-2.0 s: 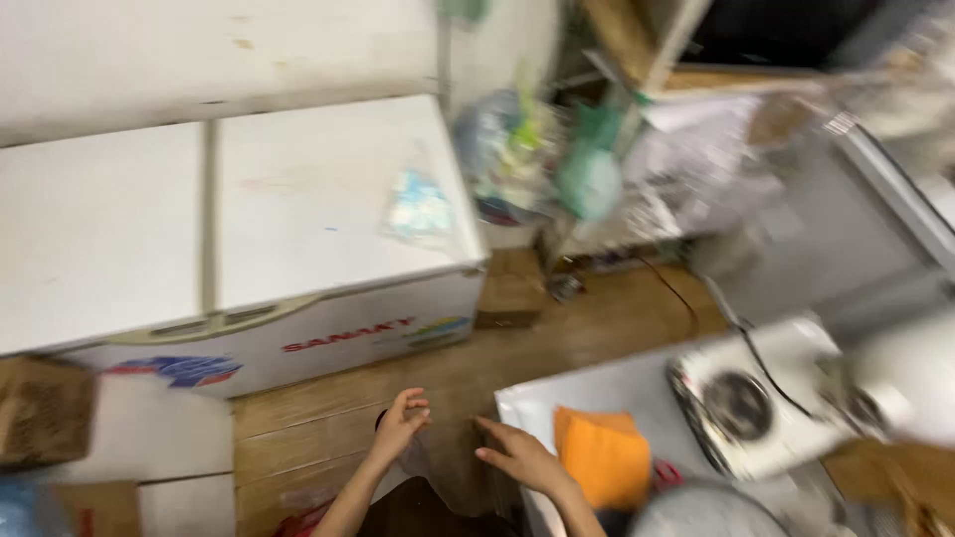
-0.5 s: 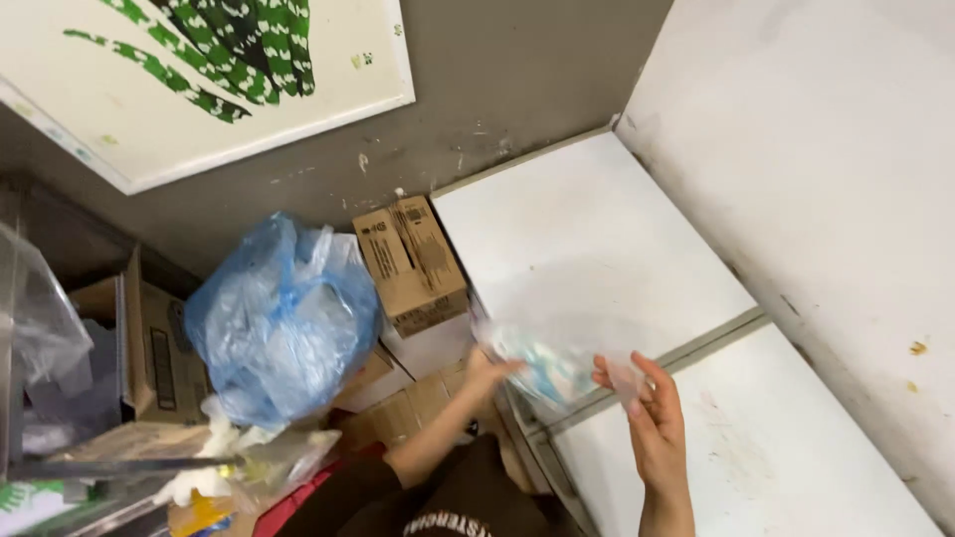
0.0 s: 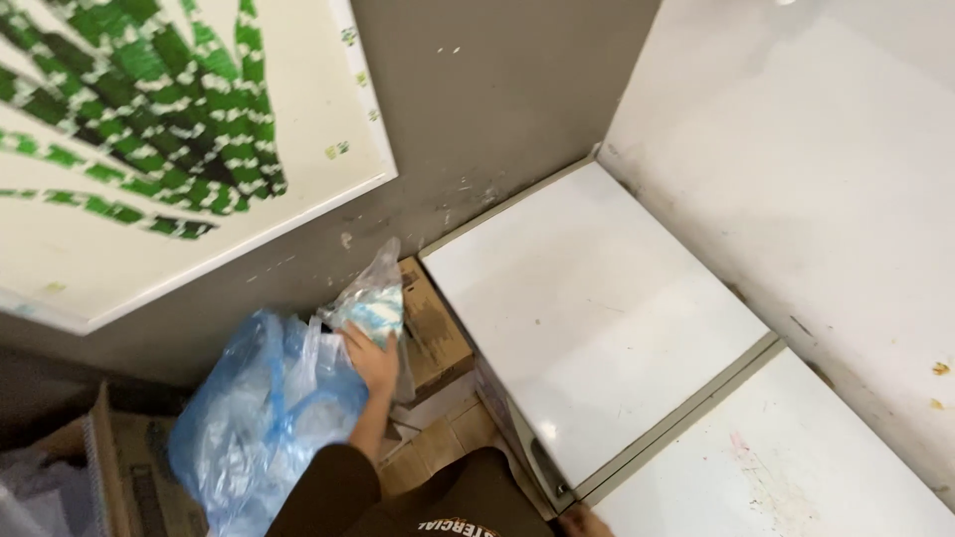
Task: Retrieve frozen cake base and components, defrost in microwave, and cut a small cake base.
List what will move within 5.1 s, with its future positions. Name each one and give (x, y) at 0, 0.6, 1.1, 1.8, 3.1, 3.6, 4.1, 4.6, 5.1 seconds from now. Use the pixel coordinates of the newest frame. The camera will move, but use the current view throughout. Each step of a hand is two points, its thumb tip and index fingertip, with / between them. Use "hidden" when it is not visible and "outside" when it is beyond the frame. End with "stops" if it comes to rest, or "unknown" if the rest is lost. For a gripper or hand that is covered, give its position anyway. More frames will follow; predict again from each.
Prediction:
clear bag with blue and white contents: (373, 309) (408, 322) stops
white chest freezer lid: (768, 462) outside outside outside stops
clear bag of yellow cake bases: hidden hidden (751, 488) (737, 493) (705, 359) (684, 340) stops
clear bag of chocolate cake bases: hidden hidden hidden (743, 441) (743, 441) (743, 441) (743, 441) (743, 441) (731, 463)
left hand: (394, 331)/(343, 320) (569, 415)/(579, 371) (583, 468)/(590, 444) (664, 501)/(673, 481) (651, 374)/(631, 337) (683, 439)/(691, 412) (687, 462)/(698, 431) (738, 490)/(740, 471) (734, 501)/(718, 482)
right hand: (561, 515)/(568, 509) outside/(584, 527) (806, 459)/(852, 449) outside outside outside/(858, 531) (704, 505)/(708, 502) outside outside

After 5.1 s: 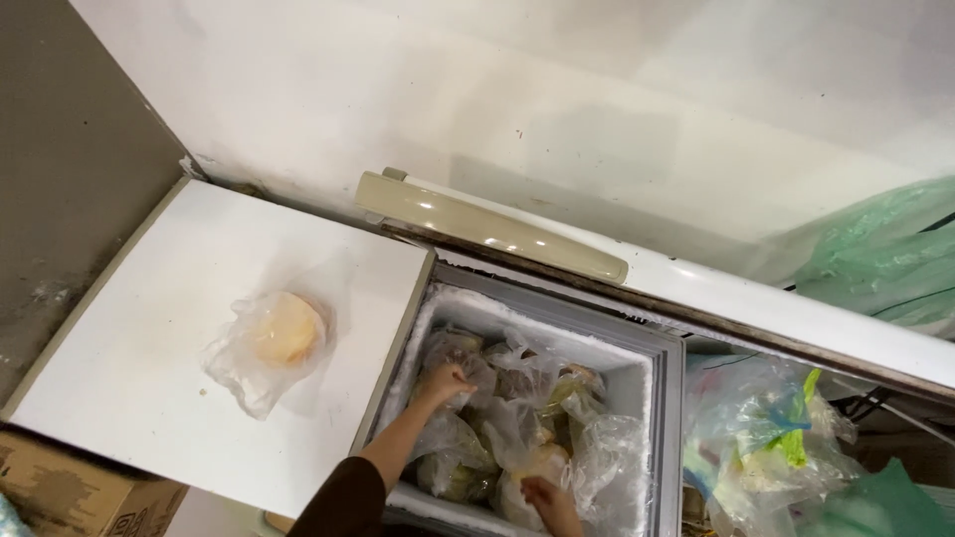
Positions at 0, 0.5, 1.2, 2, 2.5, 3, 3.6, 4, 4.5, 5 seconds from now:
clear bag of chocolate cake bases: (455, 365) (498, 439) (490, 501) (512, 485) (534, 477) (513, 497) outside outside outside outside
left hand: (476, 392)/(461, 384) (439, 433)/(425, 423) outside/(516, 419) (430, 439)/(448, 386) (487, 507)/(472, 449) (485, 464)/(487, 417) outside outside outside outside
right hand: (527, 490)/(523, 480) (534, 416)/(501, 415) (550, 458)/(512, 433) (532, 506)/(530, 427) (563, 487)/(535, 431) (574, 481)/(532, 437) outside outside outside outside

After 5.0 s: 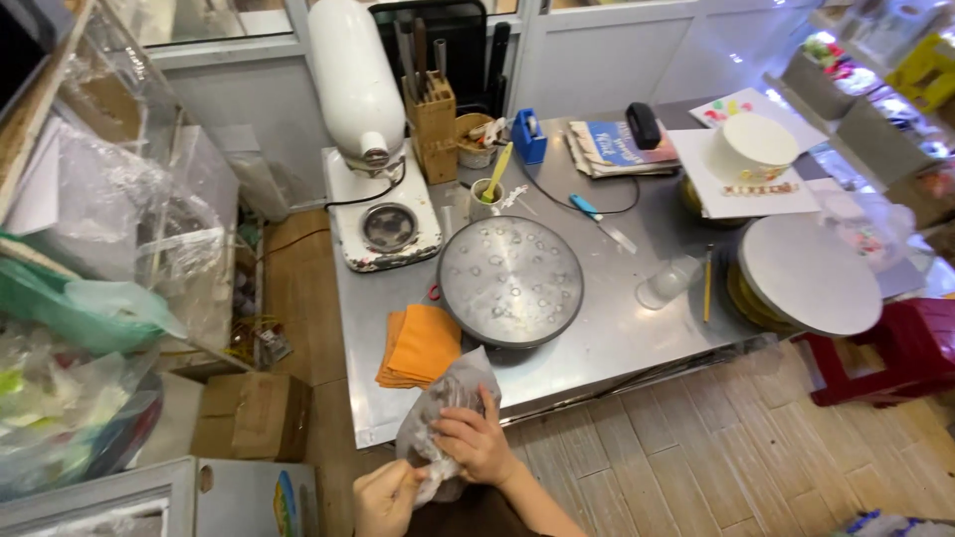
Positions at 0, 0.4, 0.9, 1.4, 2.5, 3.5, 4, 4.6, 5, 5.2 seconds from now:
clear bag of chocolate cake bases: (445, 425) (419, 430) (422, 445) (432, 438) (425, 438) (427, 447) (423, 447) (410, 414) (408, 404) (412, 398)
left hand: (423, 468)/(406, 484) (412, 430)/(396, 444) (415, 421)/(420, 414) (420, 415)/(419, 404) (413, 432)/(409, 432) (401, 391)/(415, 387) (420, 419)/(413, 383) (399, 364)/(391, 362) (428, 389)/(421, 356) (403, 368)/(400, 365)
right hand: (442, 453)/(440, 438) (428, 427)/(420, 416) (431, 421)/(441, 401) (443, 401)/(437, 396) (442, 401)/(436, 399) (442, 434)/(439, 428) (457, 392)/(457, 387) (433, 373)/(439, 365) (426, 377)/(426, 359) (453, 367)/(462, 372)

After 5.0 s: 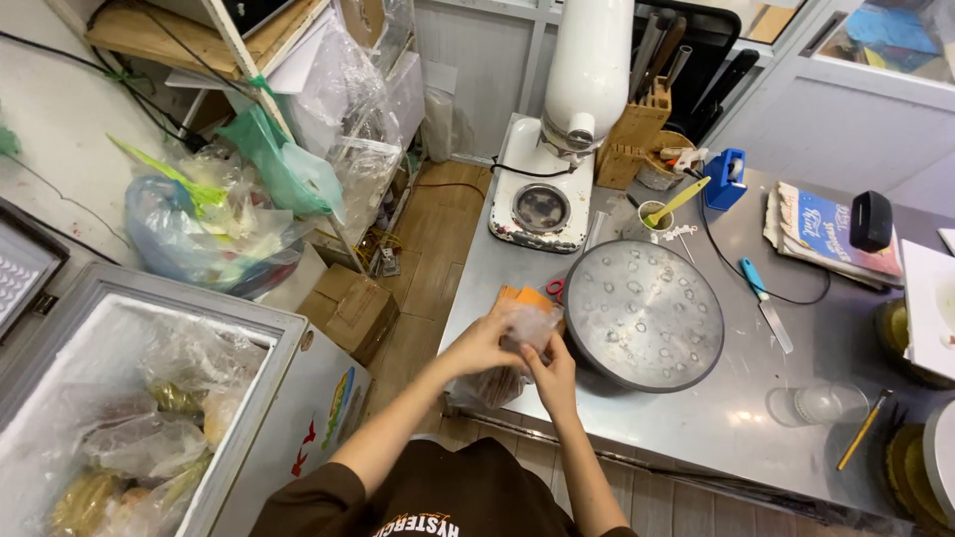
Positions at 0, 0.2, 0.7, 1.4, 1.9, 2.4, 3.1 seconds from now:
clear bag of chocolate cake bases: (500, 361) (502, 357) (494, 352) (477, 361) (488, 382) (479, 380) (478, 393)
left hand: (523, 356)/(528, 323) (506, 327)/(504, 323) (477, 279)/(486, 281) (523, 420)/(526, 365) (499, 373)/(499, 372) (517, 392)/(526, 352) (518, 383)/(498, 318)
right hand: (525, 345)/(530, 328) (549, 346)/(555, 354) (568, 357)/(562, 320) (548, 345)/(552, 362) (545, 374)/(552, 390) (553, 363)/(546, 357) (527, 432)/(562, 354)

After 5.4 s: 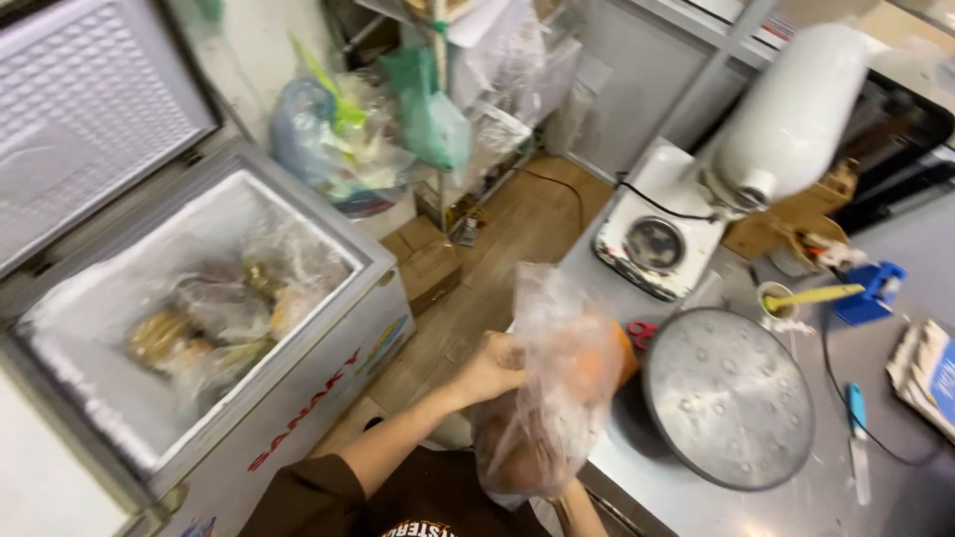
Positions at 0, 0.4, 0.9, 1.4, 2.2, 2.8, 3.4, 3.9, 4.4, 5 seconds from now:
clear bag of yellow cake bases: hidden outside outside outside outside outside outside outside outside (177, 362)
clear bag of chocolate cake bases: (540, 410) (471, 375) (412, 347) (332, 374) (322, 311) (325, 335) (326, 336) (286, 328) (187, 342) hidden
left hand: (540, 380)/(546, 342) (430, 356)/(438, 349) (373, 373)/(381, 332) (294, 343)/(292, 356) (254, 274)/(214, 227) (246, 255)/(223, 206) (247, 261)/(226, 229) (210, 321)/(188, 318) outside (144, 334)/(160, 341)
right hand: (614, 530)/(595, 499) (522, 406)/(505, 397) (378, 340)/(359, 332) (296, 346)/(294, 324) (303, 267)/(296, 260) (309, 270)/(300, 260) (302, 278)/(291, 272) (240, 305)/(222, 293) (240, 307)/(231, 304) (301, 346)/(266, 375)

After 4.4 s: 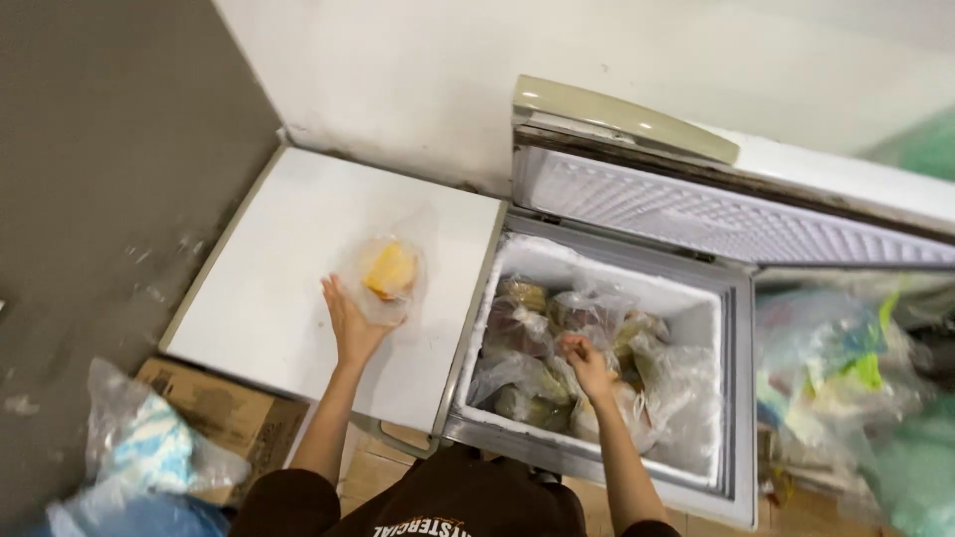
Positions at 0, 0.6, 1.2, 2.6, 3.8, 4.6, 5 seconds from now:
white chest freezer lid: (724, 194) (724, 194) (724, 194) (724, 194) (561, 327) (569, 308) (569, 308)
clear bag of yellow cake bases: (388, 272) (545, 418) (497, 428) (551, 338) hidden hidden hidden
left hand: (405, 315)/(334, 278) (534, 344)/(534, 357) (525, 354)/(534, 377) (445, 394)/(445, 377) (460, 439)/(433, 398) outside outside
right hand: (568, 349)/(565, 340) (608, 499)/(549, 453) (521, 465)/(577, 431) (570, 359)/(569, 357) outside outside outside

